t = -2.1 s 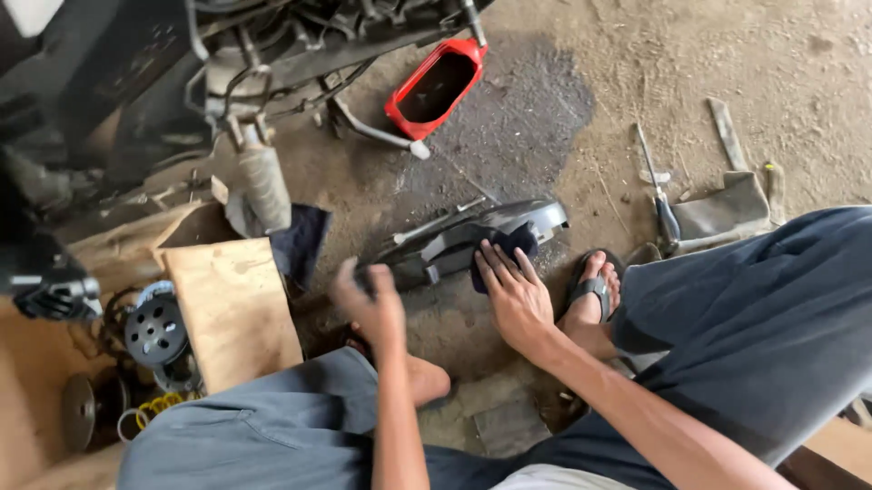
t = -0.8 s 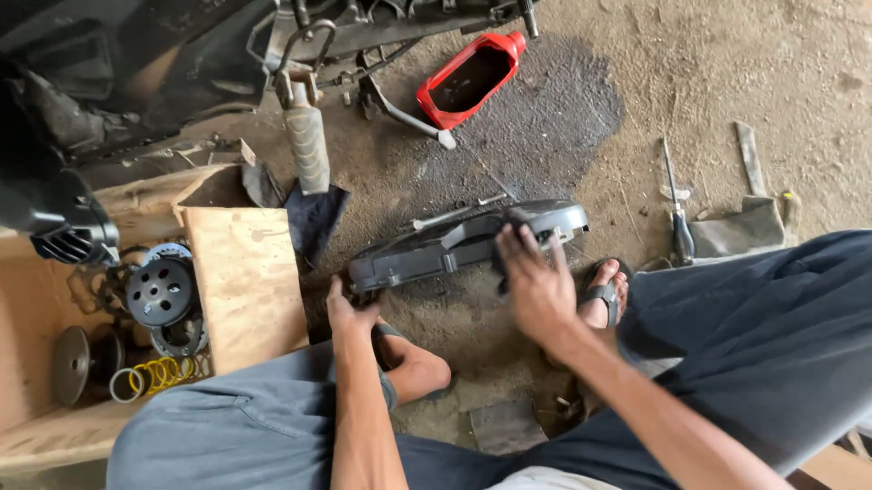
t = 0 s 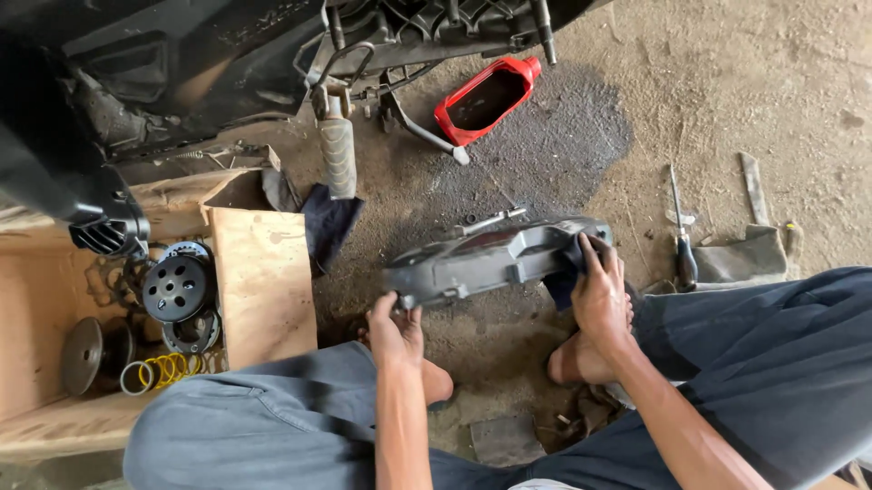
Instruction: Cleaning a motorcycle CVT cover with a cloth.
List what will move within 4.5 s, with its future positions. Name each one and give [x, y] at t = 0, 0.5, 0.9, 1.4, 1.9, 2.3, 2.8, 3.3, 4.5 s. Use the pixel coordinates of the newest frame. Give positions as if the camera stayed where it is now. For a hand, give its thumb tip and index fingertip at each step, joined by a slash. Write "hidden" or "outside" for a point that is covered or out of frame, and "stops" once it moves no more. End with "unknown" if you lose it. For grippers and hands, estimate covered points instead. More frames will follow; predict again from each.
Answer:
gray metal CVT cover: [493, 259] [514, 283] [518, 272] [521, 268] [522, 270] [523, 267] [520, 269] [519, 266] [525, 279]
dark navy wiping cloth: [572, 269] [597, 269] [603, 268] [534, 263] [529, 290] [531, 301] [617, 288] [536, 281] [576, 281]
left hand: [389, 292]/[381, 305] [419, 320]/[369, 317] [437, 305]/[444, 314] [430, 294]/[436, 305] [433, 296]/[438, 301] [433, 289]/[438, 303] [430, 291]/[432, 295] [436, 289]/[439, 292] [455, 311]/[449, 292]
right hand: [579, 279]/[578, 234] [609, 279]/[608, 242] [617, 268]/[618, 243] [526, 308]/[517, 262] [522, 332]/[508, 283] [547, 311]/[533, 287] [618, 315]/[619, 276] [543, 319]/[529, 268] [589, 280]/[589, 247]

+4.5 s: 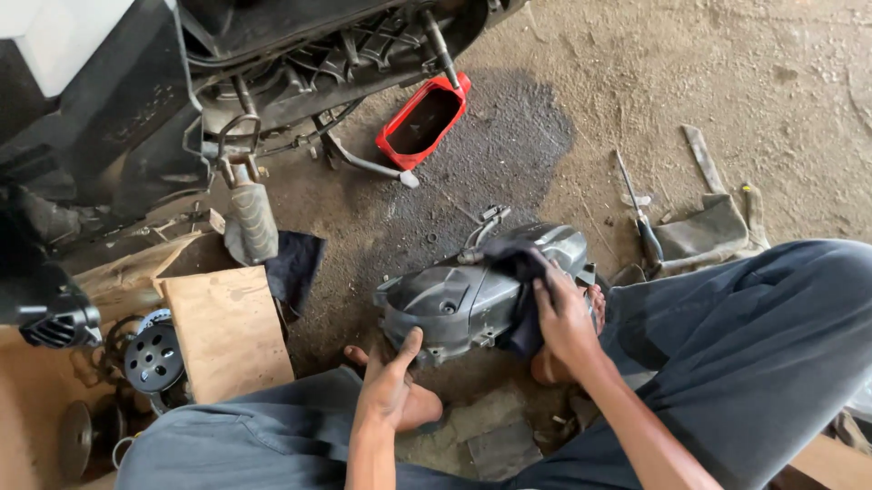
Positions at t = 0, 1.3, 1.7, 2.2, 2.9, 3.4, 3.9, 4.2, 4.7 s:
dark navy wiping cloth: [525, 289] [442, 334] [444, 307] [467, 301] [480, 295] [577, 338] [518, 282] [533, 304] [510, 308]
left hand: [414, 338]/[410, 318] [371, 287]/[400, 298] [387, 282]/[384, 296] [387, 298]/[406, 299] [379, 305]/[394, 305] [373, 311]/[383, 312] [372, 292]/[372, 298] [373, 290]/[378, 295] [377, 286]/[367, 311]
right hand: [536, 285]/[532, 252] [430, 383]/[414, 338] [448, 295]/[446, 267] [461, 280]/[462, 257] [474, 279]/[486, 275] [595, 325]/[594, 314] [513, 312]/[515, 288] [507, 331]/[500, 290] [514, 329]/[503, 300]

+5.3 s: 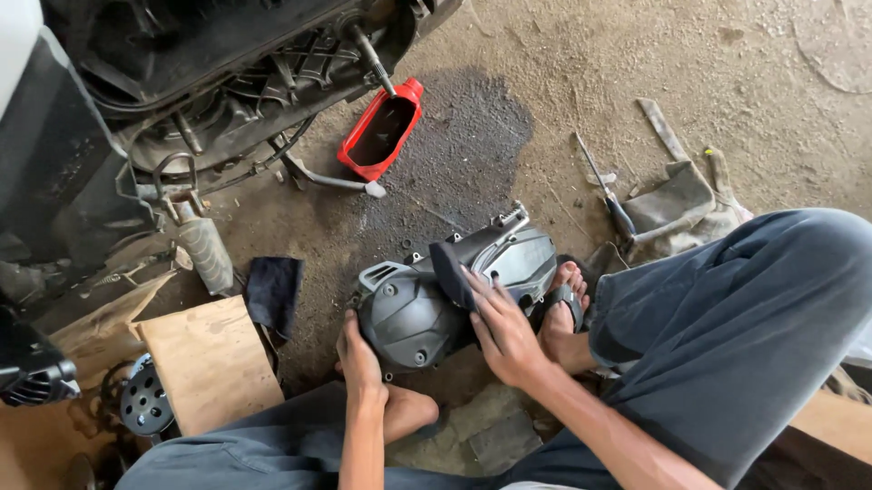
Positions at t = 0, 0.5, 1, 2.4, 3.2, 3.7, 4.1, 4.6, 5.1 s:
dark navy wiping cloth: [456, 279] [467, 282] [511, 238] [463, 329] [496, 326] [464, 307] [520, 322] [455, 314] [462, 311]
left hand: [347, 318]/[357, 315] [343, 320]/[358, 312] [340, 320]/[353, 316] [349, 326]/[372, 314] [359, 317]/[364, 307] [363, 312]/[368, 303] [352, 319]/[377, 306] [346, 325]/[378, 309] [362, 312]/[370, 302]
right hand: [474, 319]/[458, 281] [482, 303]/[465, 276] [508, 258]/[483, 214] [443, 350]/[432, 324] [470, 331]/[459, 314] [448, 331]/[432, 317] [526, 328]/[520, 305] [443, 353]/[422, 320] [446, 332]/[419, 308]

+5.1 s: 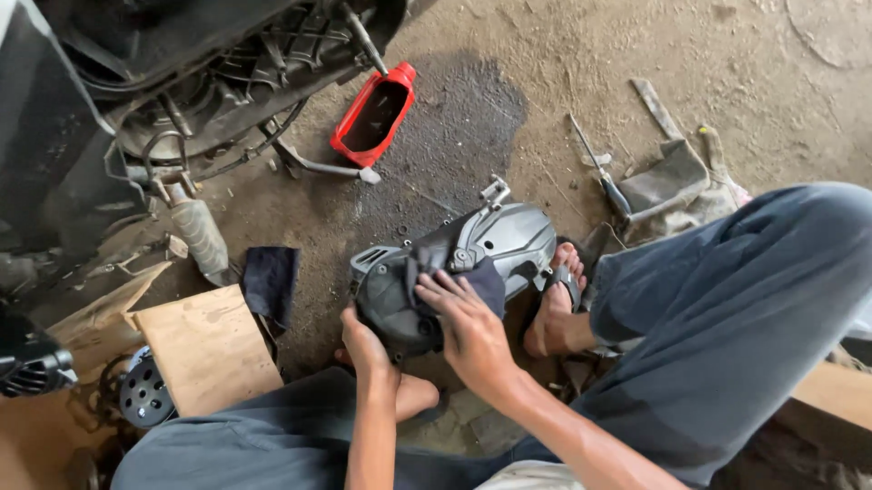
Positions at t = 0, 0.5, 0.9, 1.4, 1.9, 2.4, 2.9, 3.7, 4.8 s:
dark navy wiping cloth: [458, 287] [435, 302] [522, 281] [502, 292] [491, 306] [485, 312] [484, 309] [457, 286] [438, 299]
left hand: [357, 292]/[365, 284] [355, 308]/[382, 292] [355, 304]/[370, 295] [353, 305]/[374, 295] [353, 305]/[368, 298] [360, 295]/[364, 289] [367, 294]/[366, 290] [355, 310]/[369, 299] [367, 296]/[390, 288]
right hand: [442, 309]/[414, 284] [436, 336]/[410, 296] [521, 305]/[504, 262] [486, 317]/[473, 291] [470, 311]/[461, 293] [472, 303]/[465, 292] [467, 310]/[461, 302] [448, 322]/[421, 284] [398, 313]/[376, 291]

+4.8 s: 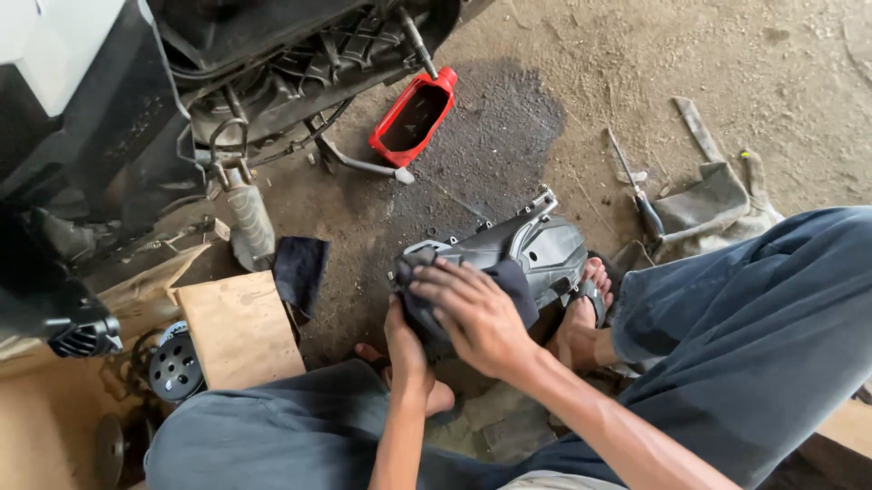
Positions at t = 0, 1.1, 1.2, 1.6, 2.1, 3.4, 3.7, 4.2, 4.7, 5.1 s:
dark navy wiping cloth: [470, 297] [462, 286] [458, 291] [509, 295] [432, 262] [442, 255] [539, 281] [452, 268] [461, 282] [499, 296]
left hand: [396, 292]/[417, 287] [410, 281]/[435, 282] [403, 279]/[431, 280] [398, 284]/[423, 280] [406, 287]/[420, 276] [397, 286]/[407, 282] [397, 288]/[403, 293] [402, 281]/[403, 286] [400, 307]/[418, 296] [393, 311]/[410, 301]
right hand: [431, 307]/[411, 284] [416, 307]/[419, 296] [421, 294]/[414, 278] [503, 271]/[485, 264] [420, 284]/[415, 241] [414, 266]/[423, 251] [533, 229]/[539, 238] [457, 289]/[437, 245] [467, 307]/[448, 262] [502, 319]/[486, 281]

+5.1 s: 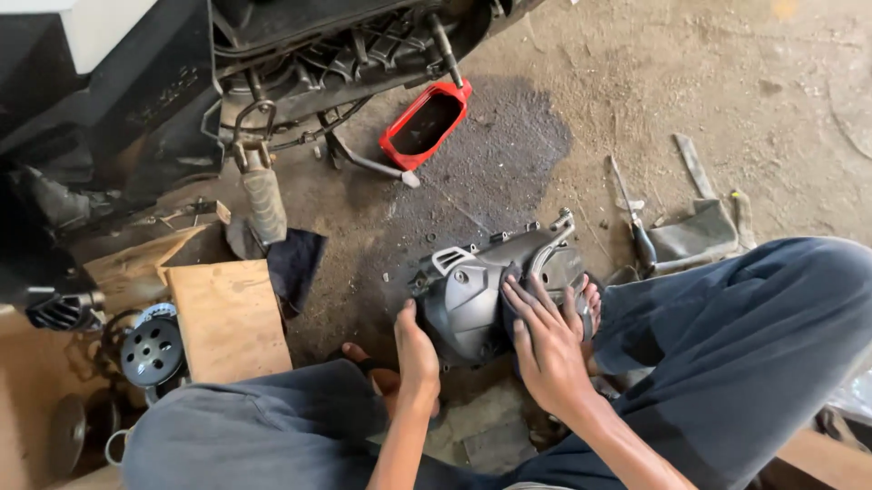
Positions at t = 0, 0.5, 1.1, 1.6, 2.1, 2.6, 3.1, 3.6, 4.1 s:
gray metal CVT cover: [496, 291] [500, 293] [500, 285] [501, 286] [505, 288] [513, 292] [505, 277] [492, 261] [478, 253]
dark navy wiping cloth: [516, 302] [504, 333] [470, 304] [485, 308] [468, 311] [515, 312] [514, 325] [527, 294] [474, 256]
left hand: [403, 312]/[419, 304] [408, 317]/[421, 306] [406, 311]/[421, 300] [402, 306]/[420, 296] [408, 298]/[412, 289] [437, 286]/[438, 292] [415, 286]/[451, 276] [404, 271]/[426, 263] [395, 287]/[412, 287]
right hand: [518, 325]/[504, 287] [512, 324]/[502, 287] [473, 304]/[469, 259] [474, 252]/[478, 237] [427, 250]/[431, 248] [527, 305]/[531, 253] [498, 379]/[480, 343] [534, 331]/[510, 303] [466, 226]/[450, 221]

